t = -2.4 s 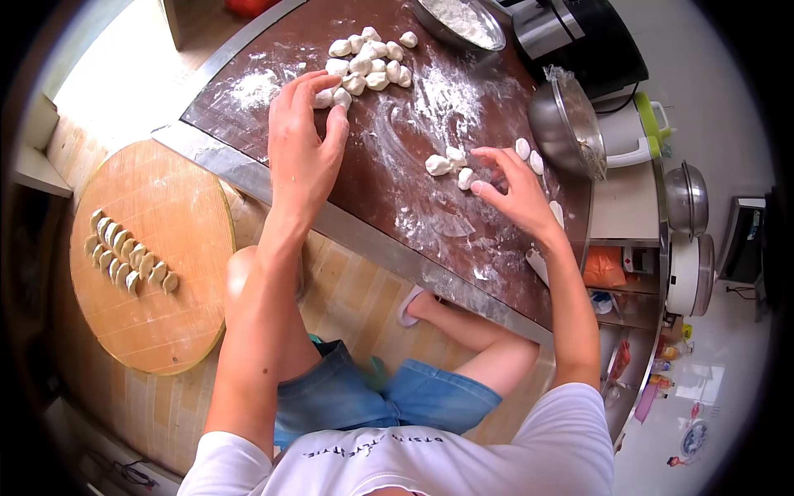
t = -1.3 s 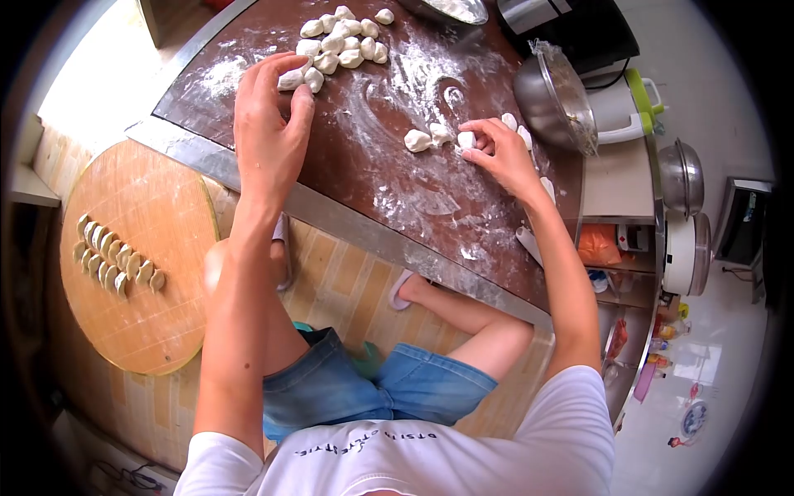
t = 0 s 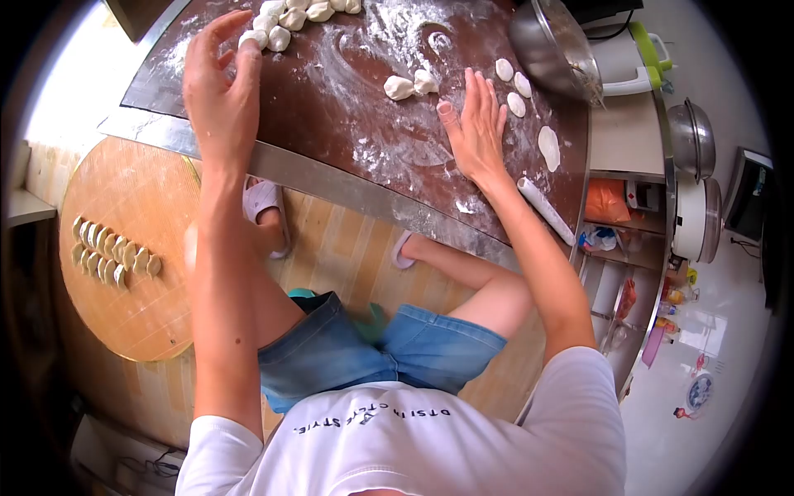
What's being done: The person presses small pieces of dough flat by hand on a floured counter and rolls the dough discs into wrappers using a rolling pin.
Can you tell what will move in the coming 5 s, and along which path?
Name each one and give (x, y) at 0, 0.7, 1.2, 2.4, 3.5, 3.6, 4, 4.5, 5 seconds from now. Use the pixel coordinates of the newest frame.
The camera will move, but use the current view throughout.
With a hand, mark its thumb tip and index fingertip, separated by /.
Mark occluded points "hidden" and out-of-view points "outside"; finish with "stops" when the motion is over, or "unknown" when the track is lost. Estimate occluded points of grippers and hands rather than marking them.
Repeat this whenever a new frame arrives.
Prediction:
small white dough piece: (426, 82) (425, 85) (437, 73) (448, 108) (524, 98) stops
small white dough piece: (398, 87) (398, 87) (398, 87) (398, 87) (398, 87) (397, 89) (422, 78) (416, 91) (495, 71)
left hand: (254, 43)/(253, 17) (251, 42)/(251, 17) (253, 42)/(253, 16) (245, 43)/(244, 19) (234, 44)/(233, 20) (239, 41)/(236, 18) (244, 42)/(241, 19) (243, 42)/(245, 16) (245, 40)/(248, 13)
right hand: (437, 106)/(472, 73) (427, 97)/(426, 79) (432, 82)/(437, 66) (444, 110)/(442, 103) (407, 91)/(412, 70) (392, 103)/(394, 80) (415, 88)/(418, 70) (412, 97)/(404, 75) (431, 56)/(437, 42)

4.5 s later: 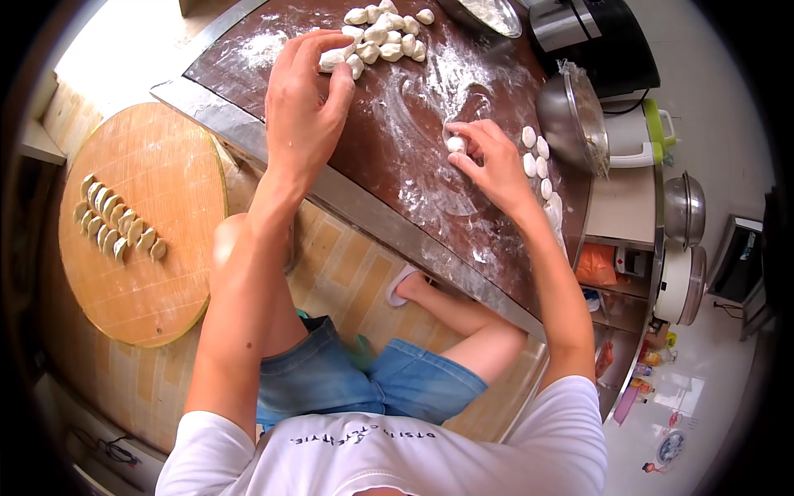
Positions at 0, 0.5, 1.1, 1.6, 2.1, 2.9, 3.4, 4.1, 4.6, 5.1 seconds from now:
small white dough piece: (455, 145) (524, 138) stops
small white dough piece: hidden hidden hidden (422, 42) (462, 106) (460, 109) (461, 170) (501, 161) (523, 157) hidden
small white dough piece: hidden hidden hidden hidden (414, 61) (414, 61) (414, 61) (414, 61) (414, 61) (454, 90)
left hand: (338, 63)/(346, 38) (341, 61)/(350, 37) (330, 62)/(337, 36) (331, 58)/(336, 35) (330, 62)/(343, 35) (332, 62)/(344, 35) (334, 62)/(339, 39) (340, 59)/(349, 33) (329, 60)/(333, 37) (322, 61)/(331, 35)
right hand: (456, 152)/(453, 131) (483, 121)/(487, 108) (501, 110)/(491, 96) (414, 53)/(423, 34) (461, 118)/(462, 94) (457, 123)/(465, 104) (461, 168)/(465, 163) (434, 149)/(462, 114) (511, 147)/(514, 147) (453, 103)/(455, 90)

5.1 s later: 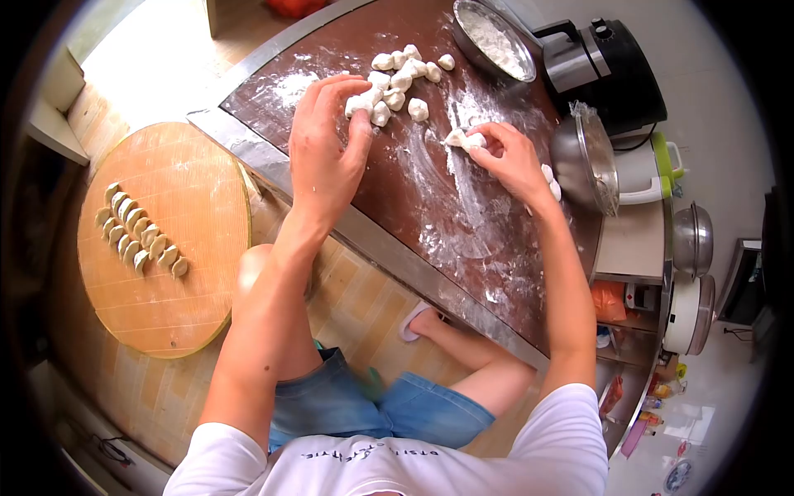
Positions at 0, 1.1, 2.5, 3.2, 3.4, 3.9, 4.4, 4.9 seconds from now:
small white dough piece: (473, 140) (457, 167) (491, 229) (485, 232) (521, 200) hidden hidden hidden
small white dough piece: (418, 109) (418, 109) (418, 109) (418, 109) (418, 109) (461, 155) (452, 149) (459, 174)
left hand: (354, 112)/(363, 87) (392, 144)/(405, 123) (397, 136)/(404, 119) (375, 126)/(381, 106) (366, 119)/(369, 99) (362, 116)/(367, 94) (365, 117)/(369, 97) (369, 120)/(374, 100)
right hand: (471, 152)/(473, 139) (456, 173)/(457, 154) (485, 240)/(497, 225) (493, 213)/(493, 195) (518, 179)/(521, 178) (456, 161)/(459, 144) (456, 157)/(461, 144) (465, 171)/(466, 169)

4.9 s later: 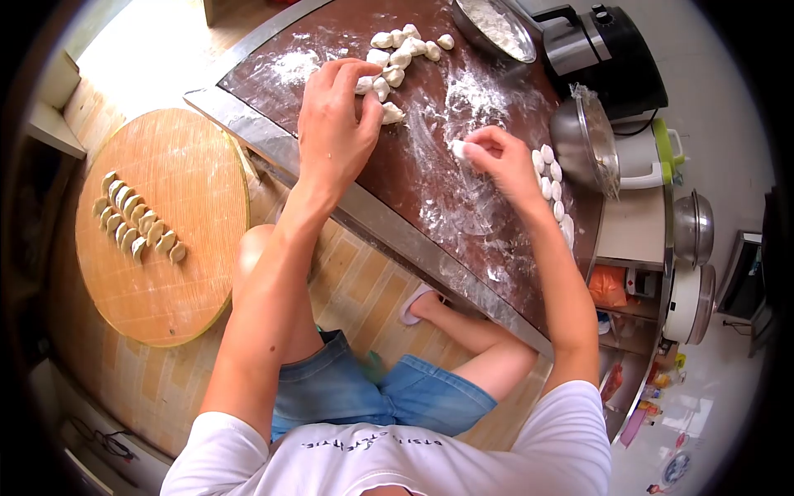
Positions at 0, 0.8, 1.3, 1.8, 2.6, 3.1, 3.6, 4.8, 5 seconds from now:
small white dough piece: (459, 149) (473, 162) (470, 183) (467, 203) stops
small white dough piece: (392, 113) (392, 113) (392, 113) (392, 113) (444, 105) (476, 133) (470, 147) (494, 182) (504, 178)
left hand: (368, 93)/(373, 73) (374, 94)/(379, 74) (365, 84)/(371, 62) (341, 82)/(345, 58) (355, 85)/(361, 62) (353, 83)/(363, 59) (355, 86)/(359, 65) (363, 87)/(370, 66) (358, 88)/(366, 65)
right hand: (465, 146)/(466, 145) (469, 175)/(478, 157) (467, 107)/(469, 86) (457, 134)/(458, 124) (442, 121)/(451, 94) (475, 142)/(471, 120) (466, 155)/(472, 145) (500, 159)/(509, 141) (463, 131)/(486, 106)

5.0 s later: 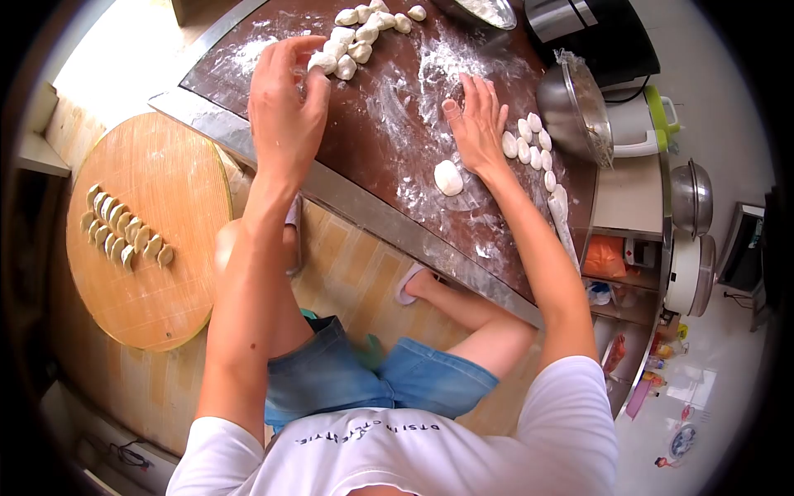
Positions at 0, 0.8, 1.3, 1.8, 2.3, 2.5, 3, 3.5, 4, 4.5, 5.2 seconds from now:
small white dough piece: (487, 149) (518, 134) hidden hidden hidden hidden hidden hidden hidden hidden hidden
small white dough piece: (417, 14) (417, 14) (417, 14) (417, 14) (462, 76) (467, 93) (462, 87) (462, 93) (493, 138) (491, 187) (541, 177)
small white dough piece: hidden (408, 18) (396, 16) (453, 138) stops
right hand: (439, 103)/(463, 75) (514, 143)/(518, 140) (388, 17)/(389, 9) (496, 133)/(496, 114) (457, 79)/(462, 67) (461, 98)/(463, 87) (457, 93)/(462, 78) (467, 97)/(468, 83) (495, 144)/(498, 135) (489, 198)/(495, 175) (547, 132)/(534, 110)

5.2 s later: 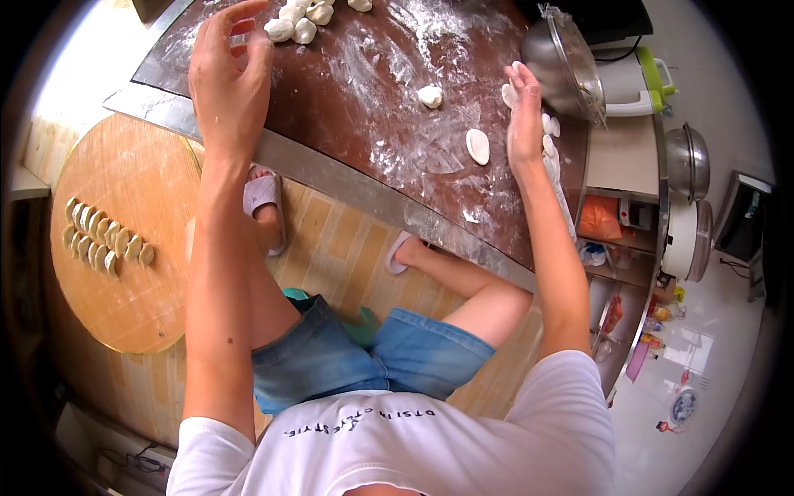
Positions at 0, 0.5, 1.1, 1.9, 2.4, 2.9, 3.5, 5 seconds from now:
small white dough piece: (429, 95) (430, 95) (428, 37) (465, 91) (461, 122) hidden hidden (514, 124)
left hand: (257, 34)/(263, 6) (269, 31)/(277, 6) (278, 31)/(281, 6) (276, 32)/(278, 8) (269, 34)/(270, 9) (258, 31)/(263, 4) (253, 33)/(254, 4) (268, 35)/(272, 10)
right hand: (535, 86)/(519, 64) (437, 107)/(446, 90) (418, 39)/(426, 30) (458, 97)/(462, 80) (453, 130)/(452, 114) (412, 90)/(444, 52) (452, 37)/(453, 29) (374, 76)/(401, 21)

